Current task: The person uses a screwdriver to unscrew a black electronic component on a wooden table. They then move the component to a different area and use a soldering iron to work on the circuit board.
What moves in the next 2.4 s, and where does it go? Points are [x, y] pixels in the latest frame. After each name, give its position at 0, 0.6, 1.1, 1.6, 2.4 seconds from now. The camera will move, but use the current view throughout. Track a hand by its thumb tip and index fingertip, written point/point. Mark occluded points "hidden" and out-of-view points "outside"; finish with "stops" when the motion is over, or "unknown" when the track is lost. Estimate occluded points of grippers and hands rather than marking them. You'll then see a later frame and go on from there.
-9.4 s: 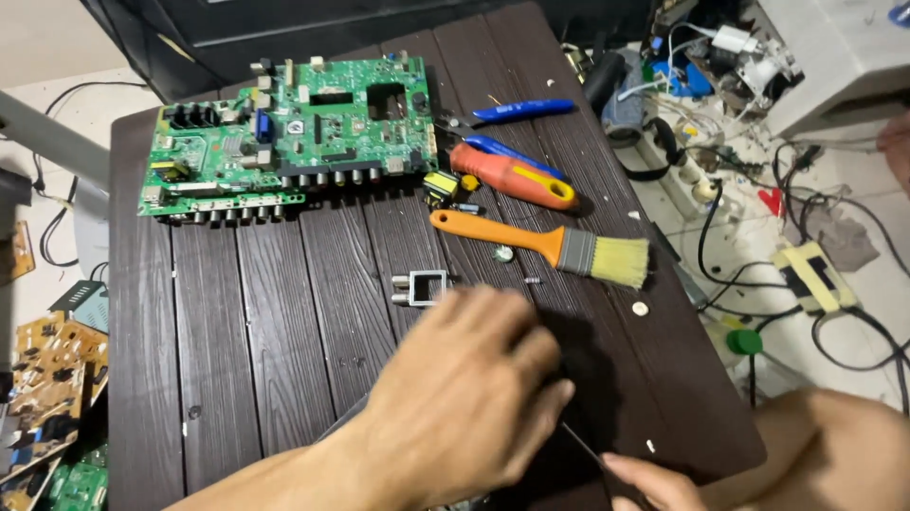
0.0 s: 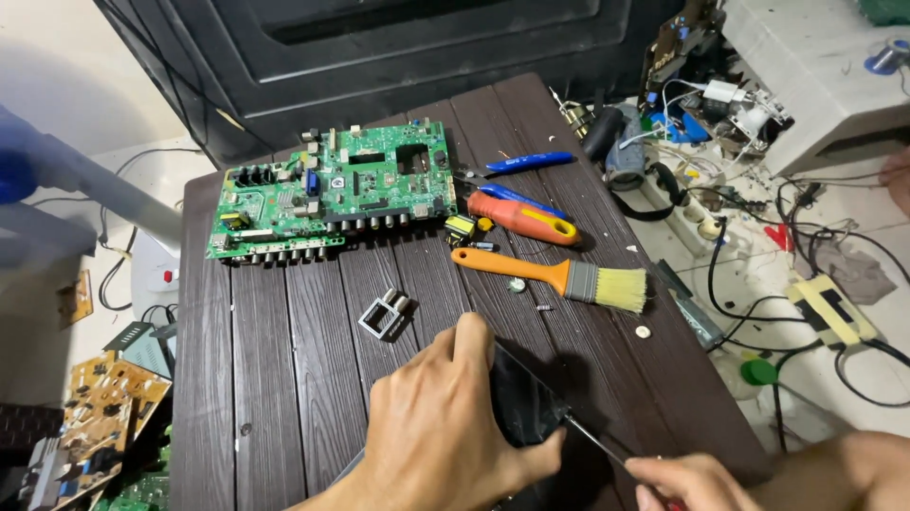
thin-shaft screwdriver: [640, 476] [634, 469] [627, 458] [632, 466] [628, 474]
right hand: [657, 488]/[626, 465] [640, 475]/[612, 456] [641, 470]/[611, 428] [628, 472]/[614, 457] [625, 478]/[598, 449]

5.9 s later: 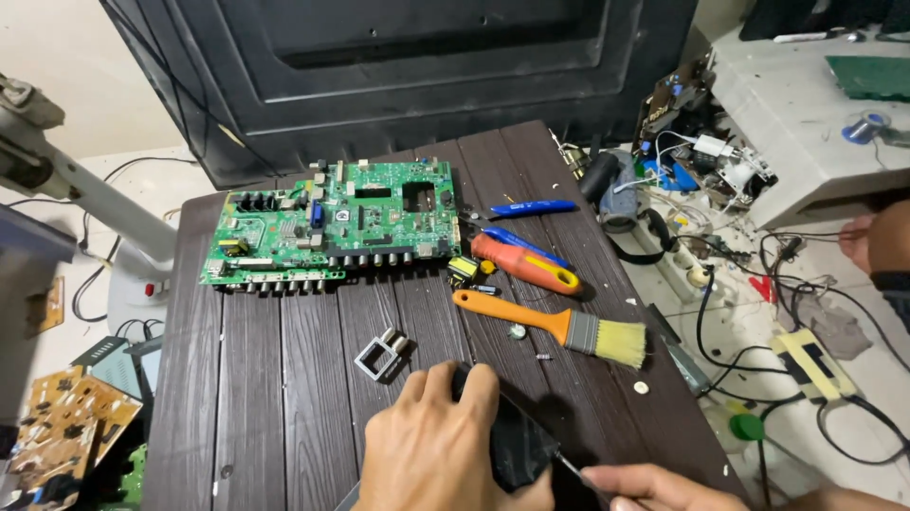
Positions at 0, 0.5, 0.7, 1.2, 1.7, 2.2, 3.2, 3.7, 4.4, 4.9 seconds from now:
black electronic box: [481, 447] [474, 447] [474, 450] [476, 455] [478, 448] [488, 430] [419, 410] [259, 282] [237, 284] [239, 285]
thin-shaft screwdriver: hidden [609, 487] [614, 496] [617, 502] [637, 499] [614, 431] [577, 402] [424, 291] [416, 314] [404, 307]
left hand: [560, 473]/[482, 407] [557, 463]/[477, 404] [552, 464]/[477, 407] [564, 469]/[469, 416] [556, 489]/[476, 406] [548, 499]/[479, 317] [504, 502]/[319, 262] [316, 284]/[156, 160] [270, 269]/[223, 201] [271, 255]/[238, 203]

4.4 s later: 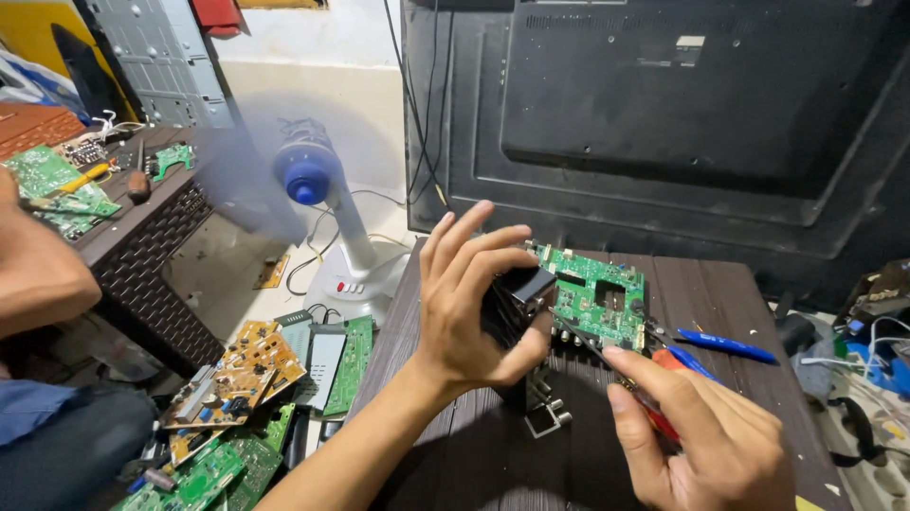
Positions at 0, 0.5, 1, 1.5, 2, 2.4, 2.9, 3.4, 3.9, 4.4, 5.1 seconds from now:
black electronic box: [515, 319] [516, 321] [509, 333] [506, 330] [509, 310] [509, 299] [517, 300] [515, 300] [506, 282] stops
thin-shaft screwdriver: [640, 395] [635, 385] [646, 379] [634, 358] [612, 353] [612, 342] [624, 342] [619, 353] [629, 338] [641, 336] [631, 330]
left hand: [538, 318]/[531, 263] [542, 309]/[542, 268] [539, 329]/[529, 288] [561, 320]/[529, 290] [557, 312]/[526, 290] [565, 310]/[520, 202] [566, 320]/[511, 265] [550, 297]/[508, 270] [560, 306]/[459, 195] [548, 301]/[477, 236] [550, 300]/[473, 241]
right hand: [620, 382]/[613, 354] [621, 373]/[606, 349] [626, 370]/[600, 340] [632, 357]/[603, 323] [619, 375]/[591, 324] [609, 348]/[584, 312] [628, 343]/[597, 311] [599, 337]/[574, 354] [595, 377]/[593, 296] [628, 339]/[600, 325] [614, 317]/[596, 326]

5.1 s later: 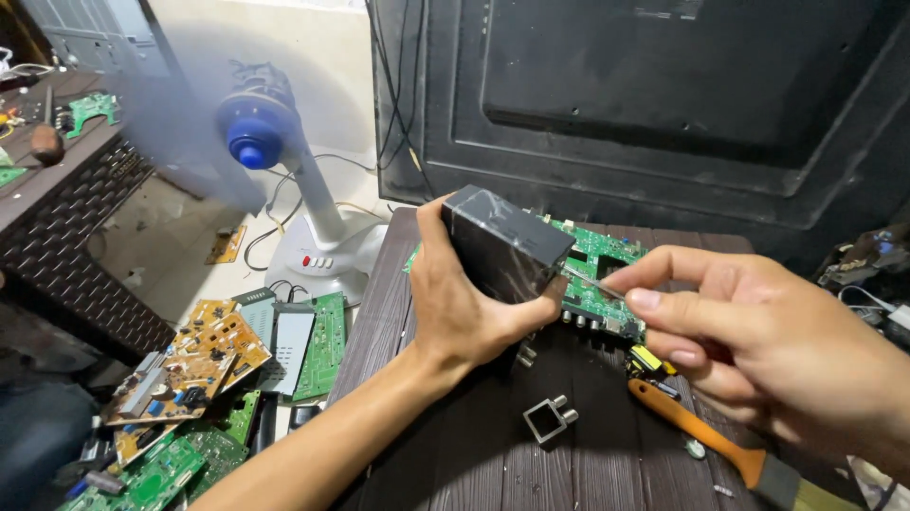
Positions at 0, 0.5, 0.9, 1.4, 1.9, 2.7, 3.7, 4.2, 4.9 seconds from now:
thin-shaft screwdriver: [654, 312] [655, 300] [655, 302] [651, 304] [662, 307] [660, 310] [669, 322] [681, 315] [681, 315]
left hand: [561, 279]/[466, 208] [560, 278]/[463, 207] [559, 277]/[462, 207] [555, 279]/[461, 207] [559, 283]/[463, 210] [558, 287]/[468, 180] [568, 293]/[471, 194] stops
right hand: [634, 298]/[611, 308] [657, 313]/[624, 268] [643, 304]/[633, 295] [655, 317]/[618, 294] [668, 329]/[665, 284] [660, 342]/[645, 289] [670, 322]/[628, 303] [679, 358]/[670, 299] [669, 329]/[685, 294]

